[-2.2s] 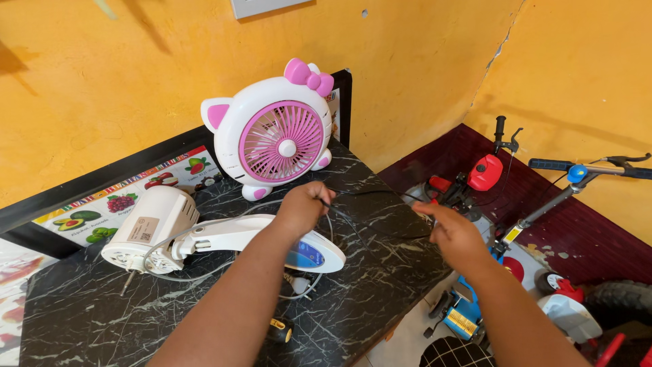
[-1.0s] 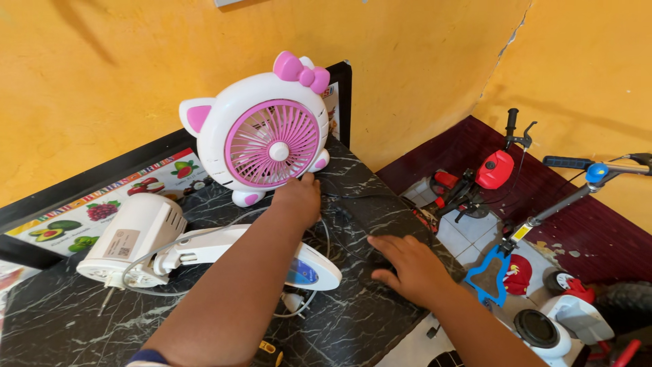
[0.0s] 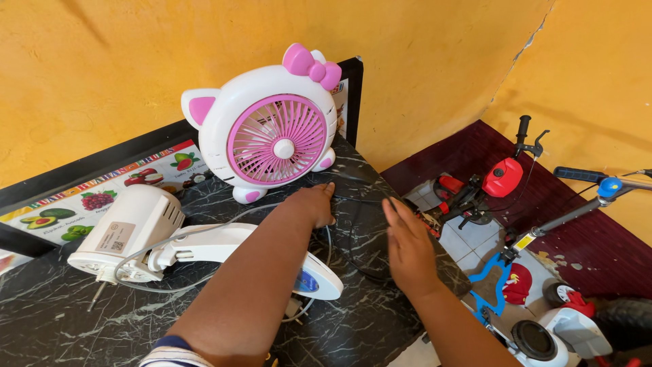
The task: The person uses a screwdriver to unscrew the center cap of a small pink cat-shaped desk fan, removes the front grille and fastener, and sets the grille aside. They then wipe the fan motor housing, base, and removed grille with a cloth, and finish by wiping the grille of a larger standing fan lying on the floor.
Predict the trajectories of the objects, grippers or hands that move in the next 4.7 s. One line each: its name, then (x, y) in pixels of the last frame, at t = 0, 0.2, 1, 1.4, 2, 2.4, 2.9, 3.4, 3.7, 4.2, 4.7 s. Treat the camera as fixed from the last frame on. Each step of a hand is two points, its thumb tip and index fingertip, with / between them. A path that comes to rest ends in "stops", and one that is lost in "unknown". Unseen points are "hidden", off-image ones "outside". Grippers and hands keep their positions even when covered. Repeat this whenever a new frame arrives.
white fan motor with neck and blue panel: (191, 245) (191, 245) (191, 245) (191, 245) (191, 245) (191, 245) (191, 245) (194, 245) (159, 254) (132, 283) (123, 289)
black power cord: (363, 212) (363, 209) (368, 225) stops
left hand: (337, 225)/(336, 177) (337, 224)/(339, 179) (226, 257)/(229, 234) (140, 359)/(147, 337) outside/(176, 363) outside/(181, 364) (92, 296)/(88, 269) (115, 273)/(90, 225) (93, 311)/(53, 276) outside/(58, 343) outside
right hand: (390, 229)/(386, 204) (377, 225)/(374, 205) (308, 274)/(299, 259) (233, 357)/(223, 318) (206, 343)/(204, 331) (230, 324)/(227, 320) (296, 264)/(308, 234) (310, 278)/(326, 236) (287, 261)/(291, 220) (255, 247)/(248, 203) (265, 332)/(256, 311)

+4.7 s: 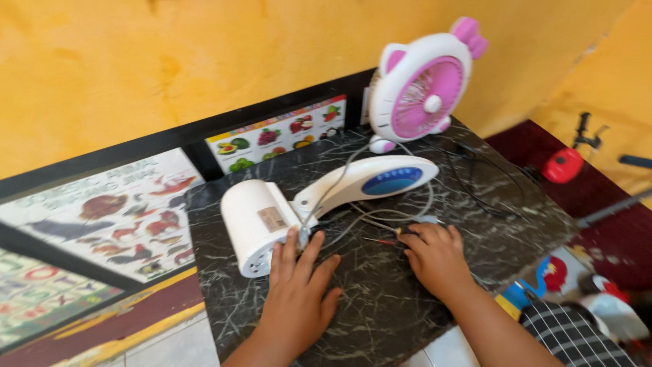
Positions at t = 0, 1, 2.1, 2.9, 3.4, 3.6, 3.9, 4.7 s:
yellow and black screwdriver: (403, 233) (452, 200) (471, 221) stops
black screwdriver with red shaft: (392, 243) (385, 243) (459, 243) (469, 197) (478, 206) stops
left hand: (335, 294)/(334, 257) (380, 283)/(375, 247) (436, 249)/(442, 241) (459, 242)/(453, 223) (456, 273)/(458, 257) (462, 280)/(467, 264) (523, 344)/(538, 329) outside
right hand: (410, 254)/(403, 236) (450, 205)/(452, 195) (484, 238)/(488, 219) (471, 197)/(470, 194) (486, 204)/(484, 198) (502, 231)/(501, 221) (559, 352)/(552, 340) outside

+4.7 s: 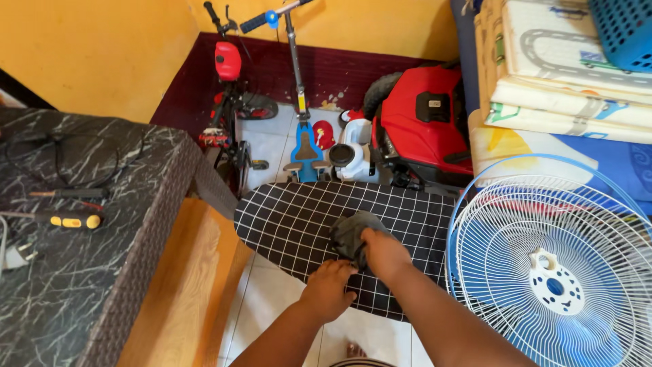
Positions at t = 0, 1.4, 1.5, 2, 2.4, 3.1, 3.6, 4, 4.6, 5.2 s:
green and grey cloth: (354, 234) outside outside outside outside outside outside outside outside outside
left hand: (355, 296)/(356, 270) outside outside outside outside outside outside outside outside outside
right hand: (367, 244)/(363, 234) outside outside outside outside outside outside outside outside outside

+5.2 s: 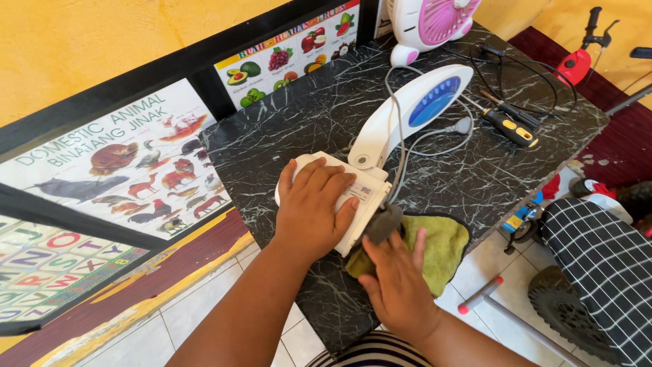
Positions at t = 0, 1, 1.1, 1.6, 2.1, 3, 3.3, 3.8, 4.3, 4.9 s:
white fan motor with neck and blue panel: (367, 154) (367, 152) (367, 153) (368, 153) (369, 150) (356, 135) (354, 132) (358, 133) (366, 137) (376, 141)
green and grey cloth: (418, 248) (400, 238) (397, 239) (399, 243) (418, 239) (470, 129) (395, 178) (372, 198) (395, 214) (393, 227)
left hand: (353, 199)/(350, 176) (345, 189)/(351, 177) (343, 191)/(350, 178) (344, 191)/(351, 177) (367, 236)/(352, 173) (309, 157)/(311, 159) (324, 162)/(321, 148) (322, 173)/(322, 158) (333, 184)/(331, 159) (332, 186)/(335, 158)
right hand: (363, 276)/(371, 238) (372, 248)/(353, 224) (391, 222)/(372, 195) (399, 212)/(387, 181) (436, 196)/(443, 160) (507, 136)/(516, 81) (382, 237)/(361, 205) (376, 245)/(354, 224) (396, 238)/(383, 210) (405, 222)/(390, 209)

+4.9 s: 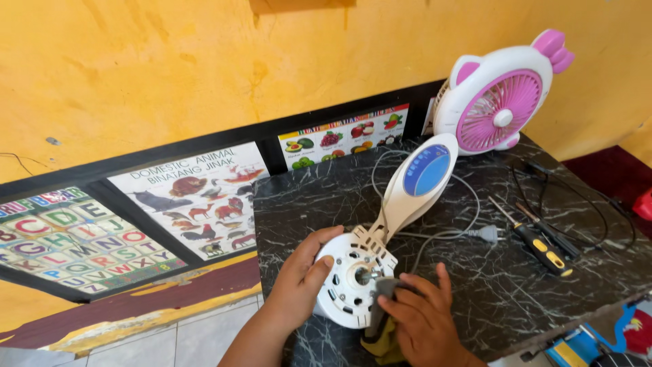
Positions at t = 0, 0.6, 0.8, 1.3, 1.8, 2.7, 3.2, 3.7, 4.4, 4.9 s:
white fan motor with neck and blue panel: (382, 230) (395, 254) (406, 249) (396, 242) (389, 244) (398, 244) (386, 238) (368, 232) stops
green and grey cloth: (385, 318) (392, 321) (394, 315) (382, 311) (381, 313) (393, 315) (380, 302) (381, 297) (380, 309) (380, 307)
left hand: (331, 260)/(342, 236) (331, 267)/(352, 249) (335, 269)/(351, 242) (323, 250)/(338, 226) (318, 250)/(336, 229) (327, 257)/(345, 237) (311, 242)/(332, 237) (340, 275)/(338, 253) stops
right hand: (401, 317)/(384, 299) (401, 318)/(388, 284) (393, 298)/(384, 257) (382, 299)/(375, 252) (380, 321)/(381, 273) (377, 282)/(378, 241) (369, 301)/(387, 254) (382, 327)/(366, 303) (383, 304)/(370, 291) (387, 308)/(368, 299)

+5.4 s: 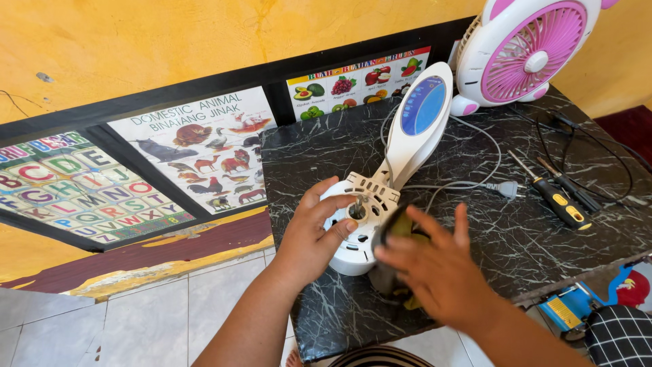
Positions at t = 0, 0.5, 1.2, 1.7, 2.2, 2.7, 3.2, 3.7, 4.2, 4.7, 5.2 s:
white fan motor with neck and blue panel: (384, 179) (381, 179) (364, 181) (364, 183) (361, 182) (356, 182) (372, 186) (375, 193) stops
green and grey cloth: (395, 255) (393, 245) (401, 255) (404, 262) (395, 264) (405, 262) (404, 287) (404, 281) (397, 273) (394, 274) (397, 285)
left hand: (354, 224)/(354, 203) (343, 217)/(356, 200) (331, 257)/(351, 202) (330, 273)/(341, 204) (327, 270)/(341, 206) (335, 276)/(339, 210) (372, 239)/(368, 215) (346, 229)/(348, 211) (313, 218)/(320, 202) (307, 222)/(315, 206) (338, 237)/(350, 215)
right hand: (400, 269)/(379, 248) (363, 283)/(346, 256) (355, 282)/(343, 250) (347, 286)/(345, 254) (316, 280)/(332, 240) (381, 290)/(376, 262) (344, 311)/(388, 279) (366, 289)/(390, 249) (343, 279)/(371, 237) (342, 285)/(371, 237) (341, 299)/(381, 259)

